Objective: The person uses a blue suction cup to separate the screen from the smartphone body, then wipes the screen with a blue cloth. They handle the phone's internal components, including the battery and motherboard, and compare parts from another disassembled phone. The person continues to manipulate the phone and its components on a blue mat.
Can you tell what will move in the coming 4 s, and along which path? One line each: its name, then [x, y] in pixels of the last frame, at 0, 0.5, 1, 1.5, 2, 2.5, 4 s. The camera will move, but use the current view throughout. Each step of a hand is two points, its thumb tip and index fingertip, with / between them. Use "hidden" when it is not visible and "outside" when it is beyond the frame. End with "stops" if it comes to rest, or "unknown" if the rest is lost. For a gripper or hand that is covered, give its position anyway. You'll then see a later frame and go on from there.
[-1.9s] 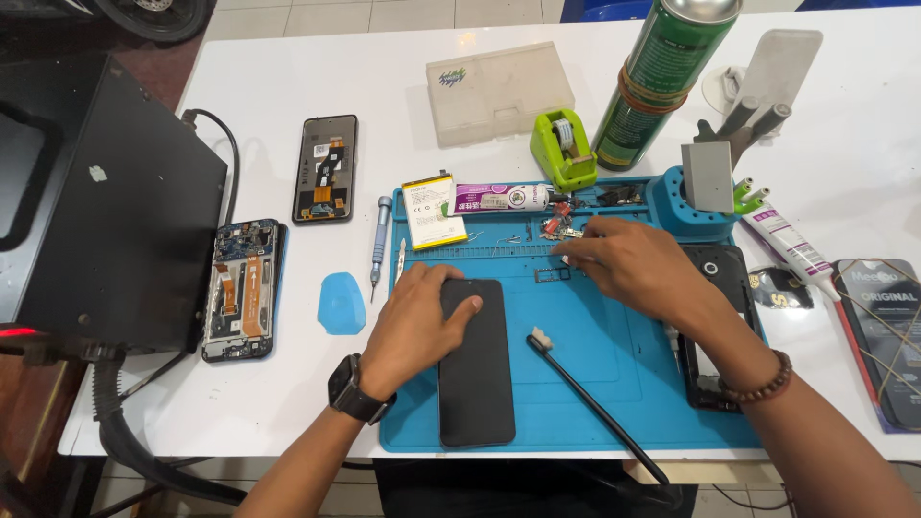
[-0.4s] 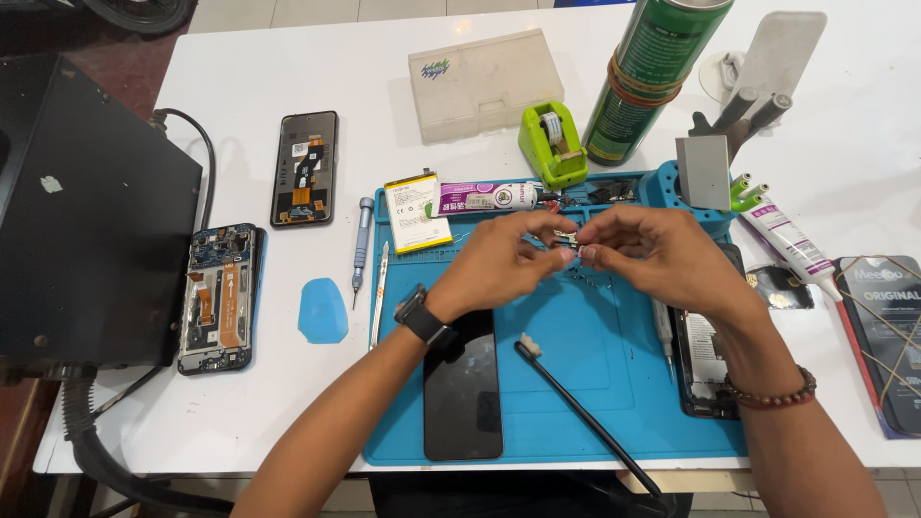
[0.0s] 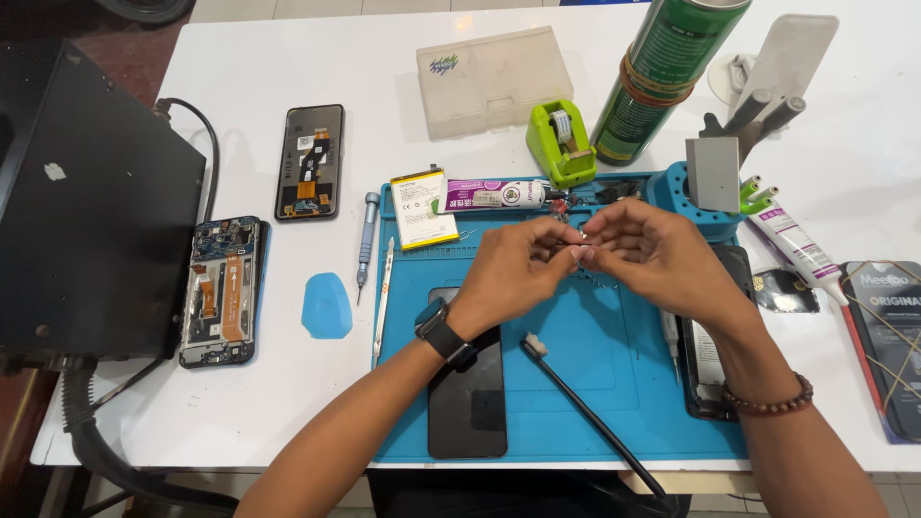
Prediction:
small SIM card tray: [581, 248] [576, 249] [568, 250] hidden hidden hidden [554, 258]
left hand: [578, 252]/[575, 244] [570, 251]/[575, 243] [561, 254]/[563, 237] [537, 234]/[535, 231] [561, 255]/[559, 249] [571, 255]/[567, 248] [533, 225]/[525, 210]
right hand: [589, 256]/[589, 237] [586, 257]/[582, 241] [584, 251]/[579, 244] [609, 288]/[552, 254] [627, 292]/[582, 257] [592, 245]/[592, 226] [561, 212]/[572, 205]

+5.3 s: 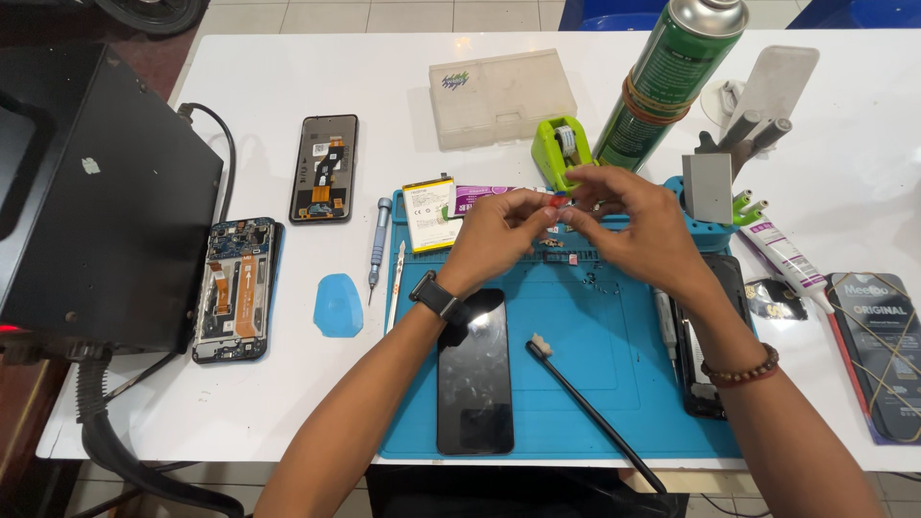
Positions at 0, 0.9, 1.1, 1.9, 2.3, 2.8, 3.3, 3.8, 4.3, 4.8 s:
white and yellow phone battery: [432, 214] [432, 214] [432, 214] [440, 216] [431, 188] [481, 171] [484, 176] [483, 178] [471, 169] [484, 174]
small red SIM card: [558, 201] [556, 199] [536, 186] hidden hidden hidden hidden hidden hidden hidden
small red SIM card: [554, 204] [537, 192] [533, 189] hidden hidden hidden hidden hidden hidden hidden
left hand: [554, 217]/[558, 209] [545, 200]/[549, 188] [522, 184]/[532, 175] [450, 223]/[407, 201] [424, 188]/[414, 171] [471, 175]/[458, 169] [471, 180]/[460, 174] [470, 182]/[458, 176] [445, 157]/[460, 151] [456, 156]/[473, 158]
right hand: [566, 217]/[570, 177] [568, 203]/[551, 198] [540, 201]/[537, 185] [507, 172]/[516, 171] [504, 212]/[499, 179] [494, 182]/[489, 172] [494, 188]/[492, 181] [495, 190]/[493, 183] [498, 174]/[477, 171] [511, 177]/[486, 175]

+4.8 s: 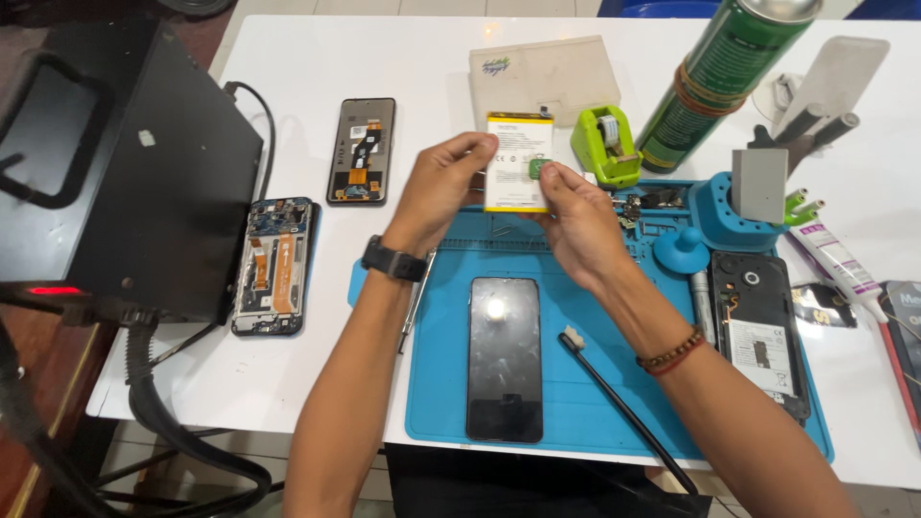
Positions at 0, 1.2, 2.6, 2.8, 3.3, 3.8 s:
white and yellow phone battery: [518, 163] [480, 171] [363, 172] [382, 173] [409, 184] [413, 210]
left hand: [492, 143]/[509, 145] [461, 168]/[457, 151] [349, 163]/[337, 156] [367, 172]/[365, 169] [367, 176]/[330, 161] [352, 175]/[346, 158]
right hand: [547, 166]/[521, 163] [501, 187]/[499, 172] [396, 189]/[391, 167] [396, 185]/[412, 160] [428, 193]/[436, 176] [435, 215]/[445, 198]

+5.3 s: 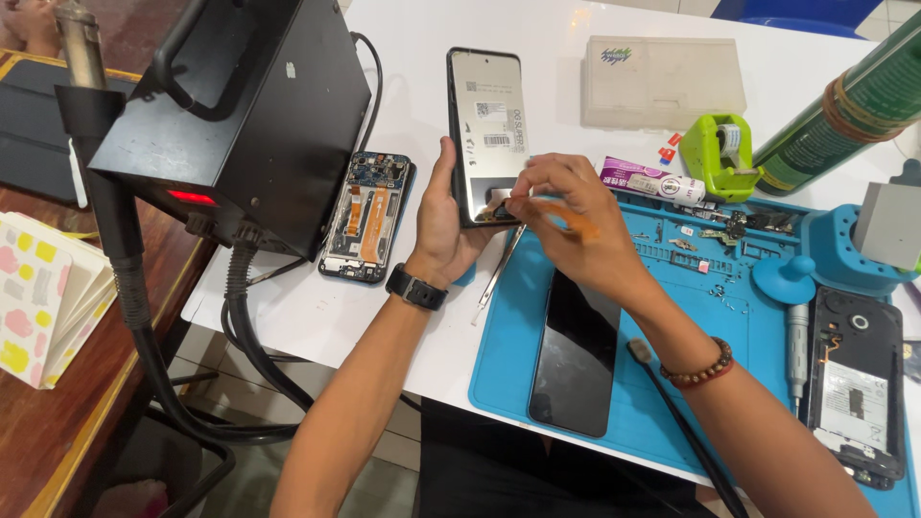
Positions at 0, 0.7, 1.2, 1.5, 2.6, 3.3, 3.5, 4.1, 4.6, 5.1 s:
phone display panel with orange flex cable: [491, 137] [577, 147] [627, 146] [587, 130] [558, 148] [609, 161] [601, 167] [580, 175] [565, 168] [555, 162]
dark phone middle frame: [482, 140] [484, 137] [501, 153] [511, 157] [502, 157] [512, 157] [497, 158] [463, 155] [461, 146] [454, 121]
dark phone back cover with dotted pad: hidden [487, 158] [502, 170] [510, 175] [504, 175] [512, 175] [497, 176] [466, 165] [460, 156] [452, 133]
left hand: [441, 141]/[508, 142] [479, 152]/[490, 130] [511, 176]/[508, 147] [513, 181]/[514, 147] [515, 194]/[509, 144] [502, 175]/[519, 153] [490, 173]/[491, 152] [461, 165]/[424, 132] [434, 140]/[427, 121] [419, 116]/[419, 94]
right hand: [513, 208]/[518, 190] [572, 187]/[577, 151] [606, 180]/[610, 162] [537, 190]/[595, 142] [546, 184]/[585, 139] [614, 175]/[589, 156] [589, 191]/[585, 163] [574, 201]/[586, 163] [570, 183]/[569, 156] [561, 179]/[562, 151]

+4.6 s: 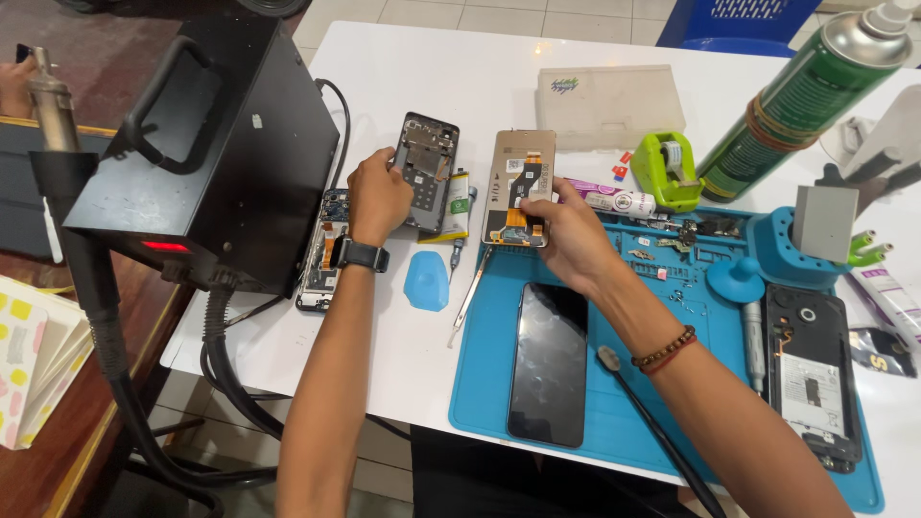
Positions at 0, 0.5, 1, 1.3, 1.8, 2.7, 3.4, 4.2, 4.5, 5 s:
phone display panel with orange flex cable: [520, 189] [511, 183] [507, 187] [513, 183] [521, 186] [526, 185] [522, 186] [562, 138] [513, 148] [441, 145]
dark phone middle frame: [424, 173] [416, 150] [452, 156] [461, 162] [442, 147] [453, 145] [484, 165] [448, 156] [458, 151] [405, 146]
dark phone back cover with dotted pad: [424, 181] [415, 161] [455, 165] [480, 182] [487, 184] [491, 183] [486, 186] [449, 170] [460, 168] [405, 164]
left hand: [398, 168]/[391, 151] [382, 146]/[381, 126] [466, 162]/[437, 142] [470, 166]/[466, 163] [418, 136]/[472, 161] [435, 146]/[472, 160] [507, 206]/[483, 145] [466, 170]/[442, 142] [456, 152]/[459, 140] [411, 151]/[408, 132]
right hand: [525, 202]/[524, 177] [518, 199]/[518, 172] [517, 199]/[514, 177] [502, 183]/[509, 173] [499, 192]/[515, 166] [504, 193]/[519, 162] [507, 193]/[516, 161] [564, 166]/[573, 134] [520, 167]/[521, 140] [470, 164]/[467, 150]

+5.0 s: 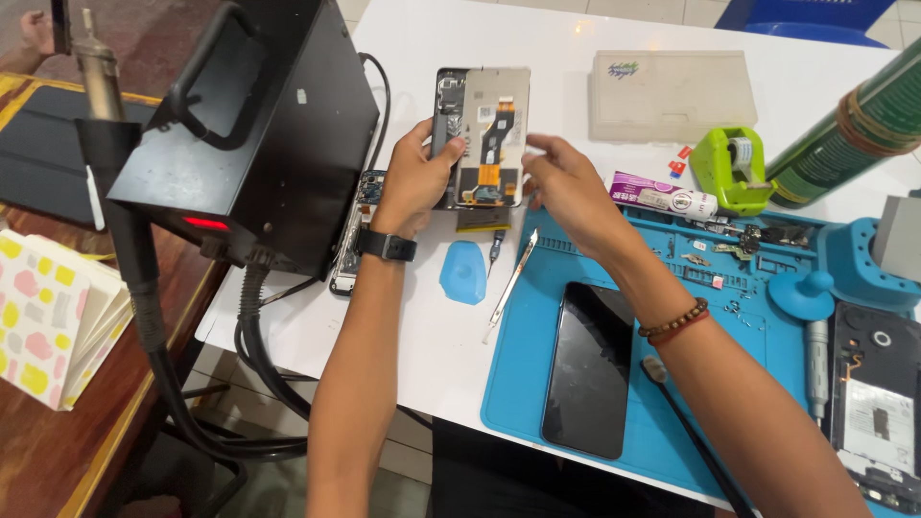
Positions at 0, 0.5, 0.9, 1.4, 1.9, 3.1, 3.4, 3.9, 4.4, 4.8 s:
smartphone with black screen and pale blue back: [589, 370] [589, 370] [589, 370] [589, 370] [587, 371] [691, 312] [673, 269] [696, 308] [694, 329] [706, 366]
white and yellow phone battery: [482, 217] [499, 194] [595, 173] [578, 212] stops
phone display panel with orange flex cable: [494, 137] [471, 148] [490, 153] stops
dark phone middle frame: [456, 137] [438, 139] [458, 133] [463, 151] stops
left hand: [462, 143]/[459, 121] [441, 145]/[428, 128] [465, 151]/[437, 124] [532, 266]/[516, 262] [570, 340]/[533, 317] [669, 346]/[686, 321] [684, 297]/[703, 287] [684, 311]/[705, 284] [702, 340]/[700, 305] [604, 220]/[601, 212]
right hand: [527, 160]/[522, 143] [513, 203]/[527, 189] [615, 196]/[623, 188] [593, 234]/[610, 226] [636, 322]/[641, 313] [750, 331]/[743, 287] [747, 327]/[764, 278] [757, 320]/[769, 281] [756, 318]/[765, 286] [749, 323]/[753, 289]

